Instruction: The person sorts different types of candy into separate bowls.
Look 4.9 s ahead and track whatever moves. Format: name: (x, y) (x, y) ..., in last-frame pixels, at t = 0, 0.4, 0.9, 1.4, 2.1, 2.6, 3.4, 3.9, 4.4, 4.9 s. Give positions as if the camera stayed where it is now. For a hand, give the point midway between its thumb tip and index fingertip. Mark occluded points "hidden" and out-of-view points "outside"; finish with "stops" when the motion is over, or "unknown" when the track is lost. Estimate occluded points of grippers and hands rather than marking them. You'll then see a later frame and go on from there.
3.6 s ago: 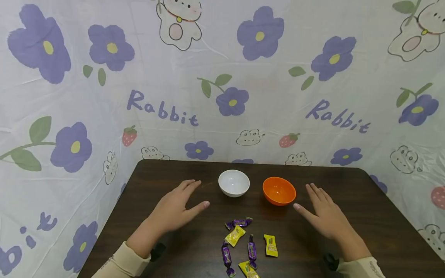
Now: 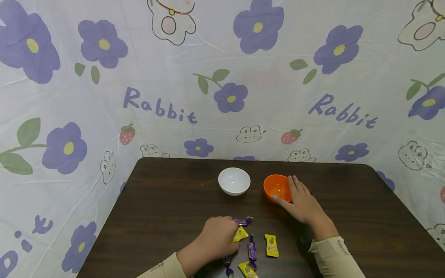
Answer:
yellow wrapped candy: (239, 235) (239, 235) (245, 230) (249, 221) (257, 203) (265, 195) (273, 193) (279, 192) stops
left hand: (235, 232) (235, 231) (245, 223) (249, 215) (258, 200) (264, 193) (273, 179) (274, 189) (271, 203) (270, 219)

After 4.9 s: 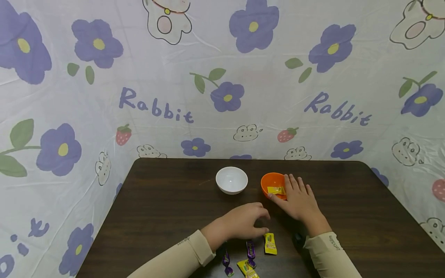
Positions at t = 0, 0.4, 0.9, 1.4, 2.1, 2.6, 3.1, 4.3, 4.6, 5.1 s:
yellow wrapped candy: (270, 243) (270, 243) (270, 243) (270, 243) (273, 246) (273, 248) (272, 247) (266, 210) (266, 200) (263, 191)
left hand: (268, 217) (268, 221) (268, 227) (269, 230) (271, 239) (271, 240) (271, 239) (266, 205) (267, 196) (264, 187)

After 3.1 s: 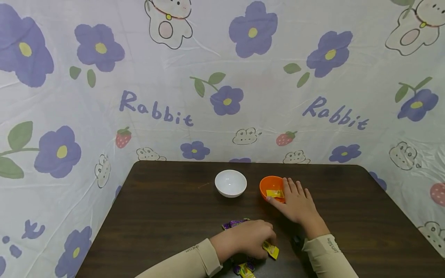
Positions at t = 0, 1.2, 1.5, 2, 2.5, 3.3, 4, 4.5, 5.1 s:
yellow wrapped candy: (271, 249) (265, 213) (265, 203) (262, 193) (262, 187) (267, 184) (274, 191) stops
left hand: (269, 242) (265, 207) (266, 199) (263, 190) (265, 184) (268, 182) (271, 183) (274, 198) (271, 224)

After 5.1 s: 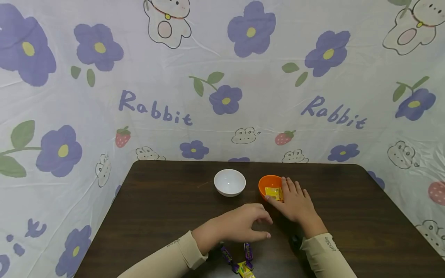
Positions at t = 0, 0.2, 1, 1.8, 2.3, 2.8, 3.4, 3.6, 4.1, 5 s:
yellow wrapped candy: (245, 270) (245, 270) (245, 270) (246, 271) (246, 273) (246, 273) (248, 275) (249, 275) (252, 276) (256, 275)
left hand: (270, 222) (264, 230) (250, 258) (251, 260) (255, 266) (253, 268) (254, 268) (254, 267) (257, 272) (261, 269)

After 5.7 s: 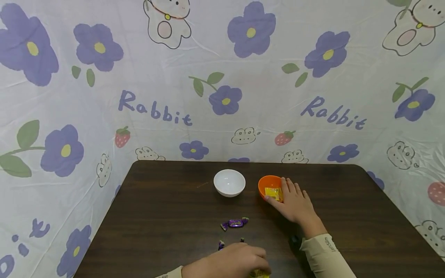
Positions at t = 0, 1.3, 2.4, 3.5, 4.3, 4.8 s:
yellow wrapped candy: (261, 274) (250, 238) (256, 226) (261, 207) (264, 196) (269, 190)
left hand: (265, 267) (255, 230) (261, 220) (266, 201) (268, 192) (270, 186)

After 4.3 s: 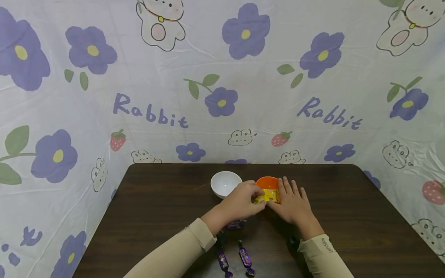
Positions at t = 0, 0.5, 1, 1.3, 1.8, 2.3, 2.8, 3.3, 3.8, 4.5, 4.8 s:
yellow wrapped candy: (261, 198) (266, 191) (264, 189) stops
left hand: (265, 194) (268, 187) (271, 179) (269, 181) (264, 188) (252, 199) (240, 212) (233, 217) (225, 200) (227, 178) (230, 173)

